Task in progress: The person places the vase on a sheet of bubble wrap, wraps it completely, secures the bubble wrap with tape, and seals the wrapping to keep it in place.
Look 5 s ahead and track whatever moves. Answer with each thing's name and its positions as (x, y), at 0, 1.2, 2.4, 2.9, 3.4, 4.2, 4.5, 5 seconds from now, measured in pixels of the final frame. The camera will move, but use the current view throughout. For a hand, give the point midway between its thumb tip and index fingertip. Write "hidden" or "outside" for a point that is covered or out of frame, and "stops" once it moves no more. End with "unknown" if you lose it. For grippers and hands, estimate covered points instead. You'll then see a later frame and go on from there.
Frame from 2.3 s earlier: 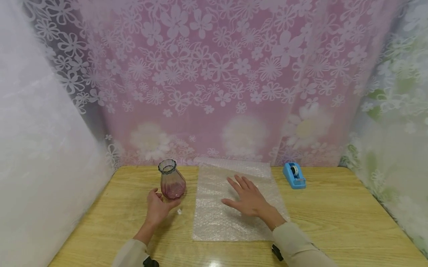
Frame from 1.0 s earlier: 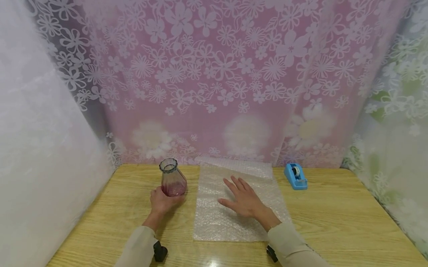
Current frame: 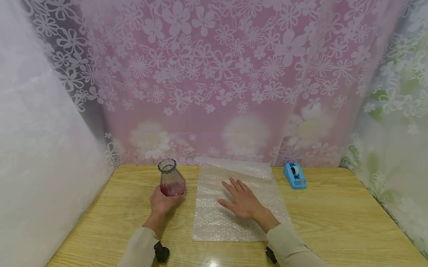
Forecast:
purple glass vase: (171, 179) (171, 179) (169, 178) (165, 176) (162, 170) (172, 167) (180, 167) (192, 167)
left hand: (178, 191) (177, 191) (173, 189) (171, 187) (170, 180) (180, 178) (186, 178) (197, 178)

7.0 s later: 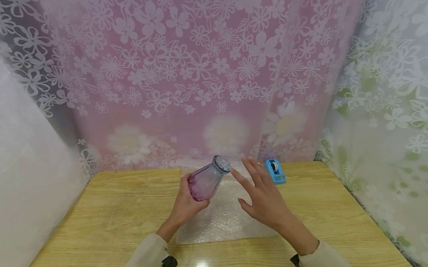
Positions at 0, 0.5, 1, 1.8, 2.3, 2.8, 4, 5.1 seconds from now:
purple glass vase: (208, 179) (216, 185) (222, 188) (228, 190) (229, 191) (232, 197) (236, 214) (234, 214)
left hand: (206, 186) (210, 190) (213, 190) (219, 191) (219, 191) (220, 195) (228, 215) (224, 214)
right hand: (240, 185) (224, 190) (222, 189) (226, 184) (228, 187) (231, 194) (235, 214) (230, 214)

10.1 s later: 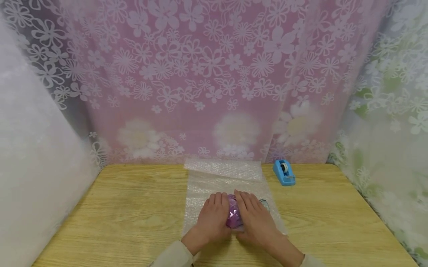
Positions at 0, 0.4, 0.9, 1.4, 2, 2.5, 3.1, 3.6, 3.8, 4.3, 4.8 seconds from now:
left hand: (233, 212) (233, 210) (233, 208) (231, 207) (230, 207) (232, 213) (233, 218) stops
right hand: (239, 212) (239, 208) (238, 210) (237, 210) (237, 210) (237, 213) (239, 219) (238, 218) (238, 218) (239, 221) (239, 222)

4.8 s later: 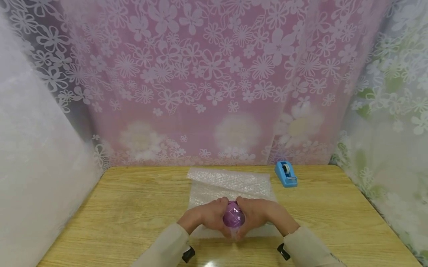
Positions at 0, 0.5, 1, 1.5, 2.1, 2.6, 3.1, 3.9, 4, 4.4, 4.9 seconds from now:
purple glass vase: (239, 216) (238, 214) (238, 214) (240, 214) (239, 214) (238, 213) (238, 211) (235, 209) stops
left hand: (234, 222) (235, 219) (235, 210) (235, 212) (234, 215) (235, 215) (234, 215) (231, 214) (232, 214) (232, 211) (234, 211)
right hand: (241, 224) (241, 221) (241, 218) (239, 216) (240, 217) (239, 214) (241, 206) (237, 222) (237, 222) (238, 214) (241, 203)

